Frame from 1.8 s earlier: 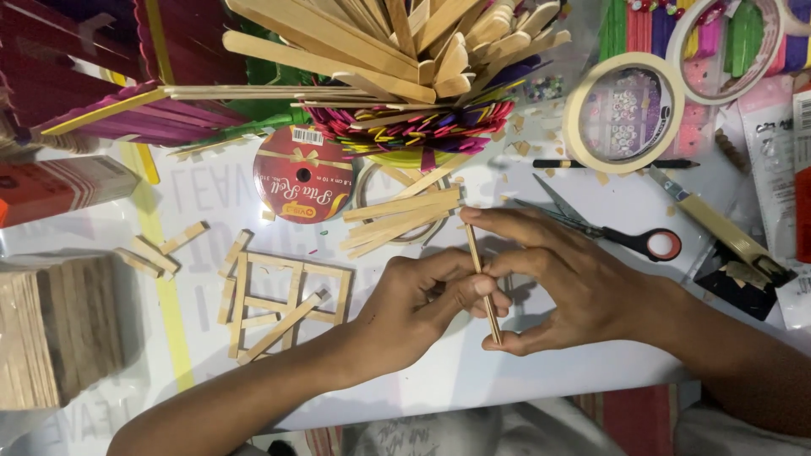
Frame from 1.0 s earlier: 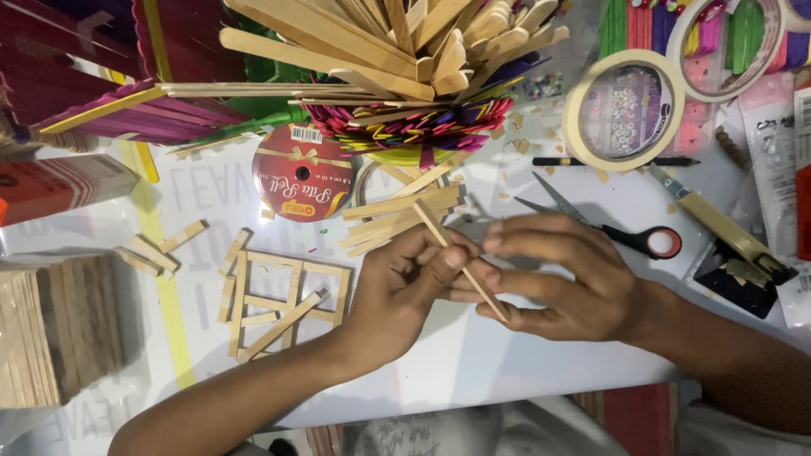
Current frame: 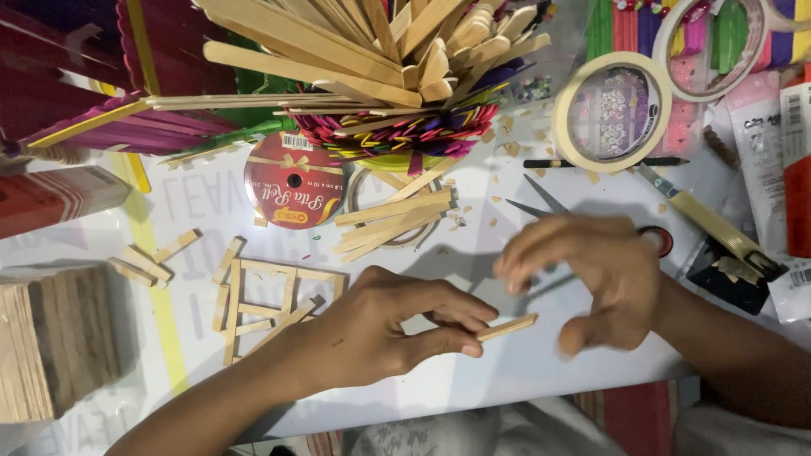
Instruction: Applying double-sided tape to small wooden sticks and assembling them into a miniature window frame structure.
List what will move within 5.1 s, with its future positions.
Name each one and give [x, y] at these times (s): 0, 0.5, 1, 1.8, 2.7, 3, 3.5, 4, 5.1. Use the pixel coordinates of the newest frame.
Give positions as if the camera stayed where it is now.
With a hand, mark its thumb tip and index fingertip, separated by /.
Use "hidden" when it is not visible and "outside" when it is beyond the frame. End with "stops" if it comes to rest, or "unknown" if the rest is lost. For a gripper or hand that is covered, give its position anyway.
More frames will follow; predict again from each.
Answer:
small stack of wooden sticks: [499, 329] [478, 307] [472, 308] [402, 275] [493, 302] [492, 309] [487, 299] [493, 295] [501, 317]
flat wooden stick: hidden hidden [422, 217] [448, 278] hidden hidden hidden hidden hidden
left hand: [477, 349]/[492, 315] [472, 323]/[475, 307] [471, 311]/[477, 300] [450, 293]/[438, 266] [487, 282]/[484, 282] [490, 276]/[486, 280] [496, 281]/[501, 272] [486, 279]/[487, 277] [504, 318]/[514, 332]
right hand: [565, 354]/[514, 277] [461, 201]/[439, 196] [467, 215]/[466, 209] [495, 272]/[498, 283] [478, 298]/[477, 290] [475, 299]/[472, 298] [495, 302]/[483, 304] [485, 296]/[476, 276] [504, 300]/[496, 264]

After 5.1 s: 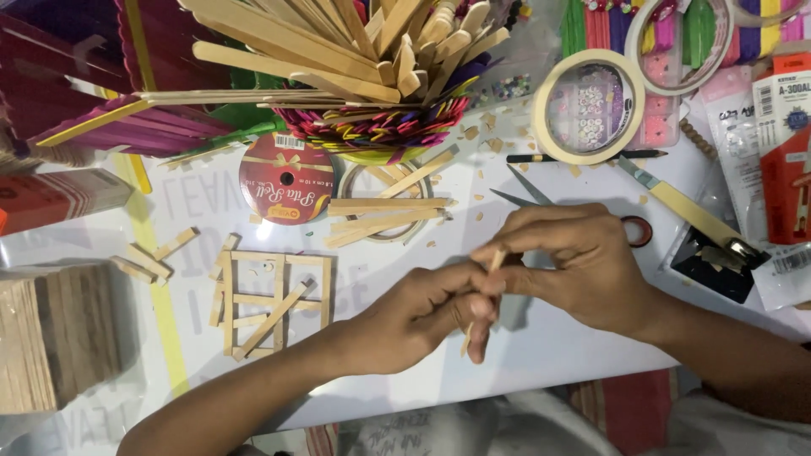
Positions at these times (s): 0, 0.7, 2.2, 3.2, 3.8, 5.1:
small stack of wooden sticks: [482, 301] [484, 265] [453, 291] [459, 315] [471, 324] [489, 319]
black and red scissors: [558, 213] [558, 213] [569, 267] [513, 320] [512, 322] [521, 324]
left hand: [483, 301]/[495, 316] [482, 270]/[497, 283] [430, 290]/[423, 302] [432, 304]/[424, 312] [434, 308]/[414, 323] [460, 334]/[438, 340]
right hand: [485, 286]/[476, 251] [473, 248]/[480, 252] [632, 310]/[608, 230] [529, 386]/[525, 294] [530, 381]/[526, 296] [556, 415]/[517, 304]

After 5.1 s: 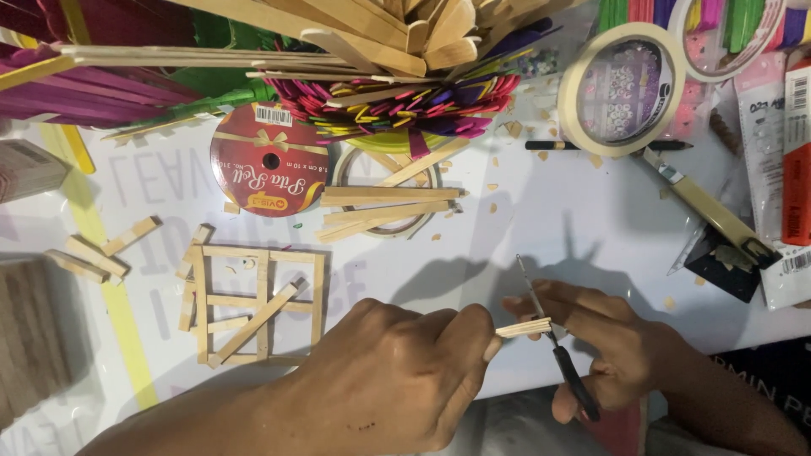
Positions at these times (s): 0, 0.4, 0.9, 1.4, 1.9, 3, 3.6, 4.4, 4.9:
small stack of wooden sticks: [511, 331] [512, 331] [509, 328] [513, 303] [513, 332] [512, 279] [505, 256] [517, 260] [520, 253]
black and red scissors: [554, 342] [552, 340] [603, 248] [595, 234] stops
cream tape roll: [621, 89] [621, 89] [621, 89] [621, 89] [628, 89] [531, 211] [544, 248] [562, 242] [549, 271]
left hand: [477, 347]/[453, 353] [478, 348]/[454, 354] [481, 327]/[454, 334] [487, 307]/[503, 286] [502, 328]/[513, 312] [529, 281]/[496, 288] [480, 264]/[472, 251] [484, 260]/[464, 264] [510, 259]/[502, 250]
right hand: [565, 419]/[522, 300] [554, 409]/[520, 305] [594, 311]/[609, 221] [622, 208]/[625, 158] [569, 153]/[595, 117] [492, 284]/[510, 240] [557, 280]/[554, 264] [553, 247]/[585, 239] [554, 285]/[558, 242]

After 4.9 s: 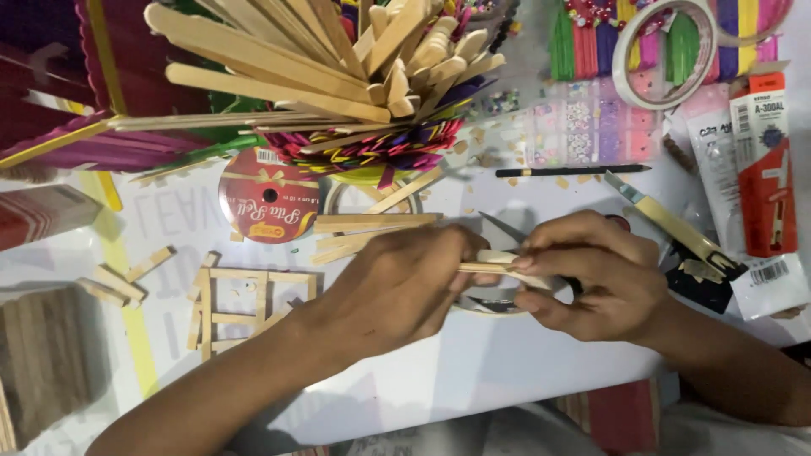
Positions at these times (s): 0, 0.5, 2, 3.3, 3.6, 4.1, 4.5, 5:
small stack of wooden sticks: [479, 267] [467, 275] [470, 306] stops
cream tape roll: [509, 284] [445, 325] [549, 268] [457, 235] [465, 245] [457, 251] [471, 232] [457, 227]
left hand: [467, 272]/[466, 266] [461, 293]/[432, 286] [477, 339]/[471, 254] [509, 281]/[492, 261] [493, 274]/[516, 259] [499, 282]/[482, 279] [503, 278]/[496, 270] [491, 262]/[498, 263]
right hand: [521, 298]/[523, 258] [517, 322]/[509, 310] [599, 278]/[595, 272] [520, 292]/[537, 264] [523, 275]/[529, 264] [513, 278]/[521, 258] [520, 275]/[526, 270] [515, 264]/[520, 250]

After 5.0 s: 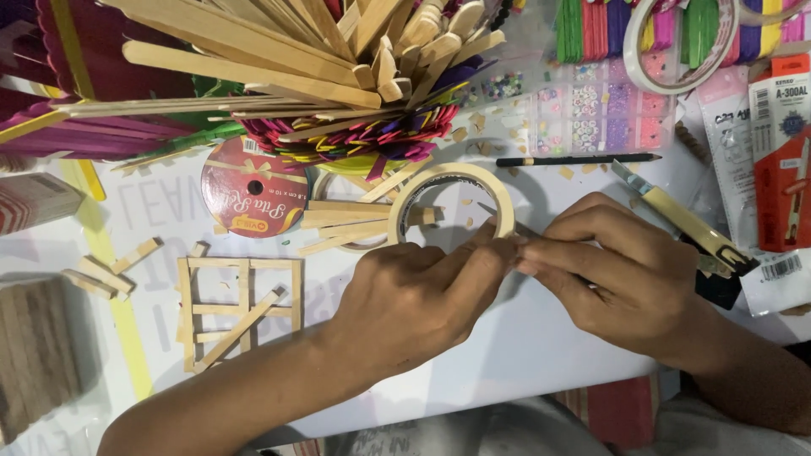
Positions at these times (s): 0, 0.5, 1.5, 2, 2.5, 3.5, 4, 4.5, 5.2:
small stack of wooden sticks: [462, 303] [462, 303] [462, 303] [462, 303] [462, 303] [498, 323] [494, 309] [488, 311] [487, 309]
cream tape roll: [451, 218] [467, 227] [519, 283] [584, 134] [585, 114] stops
left hand: [488, 255]/[496, 256] [498, 273]/[491, 279] [488, 283]/[488, 274] [474, 301]/[453, 303] [424, 298]/[434, 299] [483, 315]/[495, 296] [464, 295]/[482, 288] [477, 304]/[491, 286] [462, 294]/[485, 289]
right hand: [515, 257]/[520, 242] [525, 272]/[522, 260] [531, 301]/[547, 275] [567, 172]/[576, 172] [548, 160]/[557, 171] [500, 340]/[505, 338] [485, 326]/[507, 317] [496, 325]/[520, 340] [500, 319]/[535, 351]

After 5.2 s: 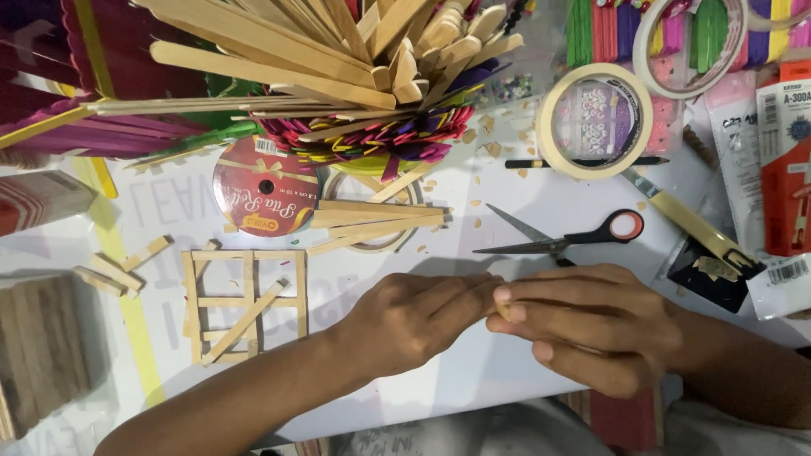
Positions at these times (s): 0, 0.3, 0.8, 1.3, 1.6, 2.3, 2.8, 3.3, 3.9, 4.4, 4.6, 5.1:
small stack of wooden sticks: [503, 309] [497, 305] [500, 299] [501, 299] [498, 305] [500, 294] [497, 293] [515, 303] [505, 300] [500, 292] [496, 283] [491, 280]
miniature wooden window frame: [247, 303] [247, 303] [247, 303] [247, 303] [247, 303] [209, 328] [160, 320] [172, 316] stops
left hand: [473, 294]/[497, 290] [477, 292]/[498, 284] [475, 288]/[490, 284] [468, 279]/[482, 284] [496, 346]/[497, 265] [287, 330]/[294, 308] [266, 317]/[253, 298] [509, 304]/[507, 286] [486, 280]/[502, 277] [494, 282]/[498, 278] [494, 284]/[482, 278] [500, 292]/[507, 275]
right hand: [511, 320]/[548, 351] [523, 332]/[534, 345] [529, 323]/[532, 331] [531, 323]/[532, 329] [530, 337]/[527, 341] [509, 325]/[539, 330] [530, 327]/[536, 328] [545, 334]/[542, 340] [530, 325]/[579, 327] [562, 280]/[558, 270] [560, 266]/[541, 258] [539, 258]/[533, 252]

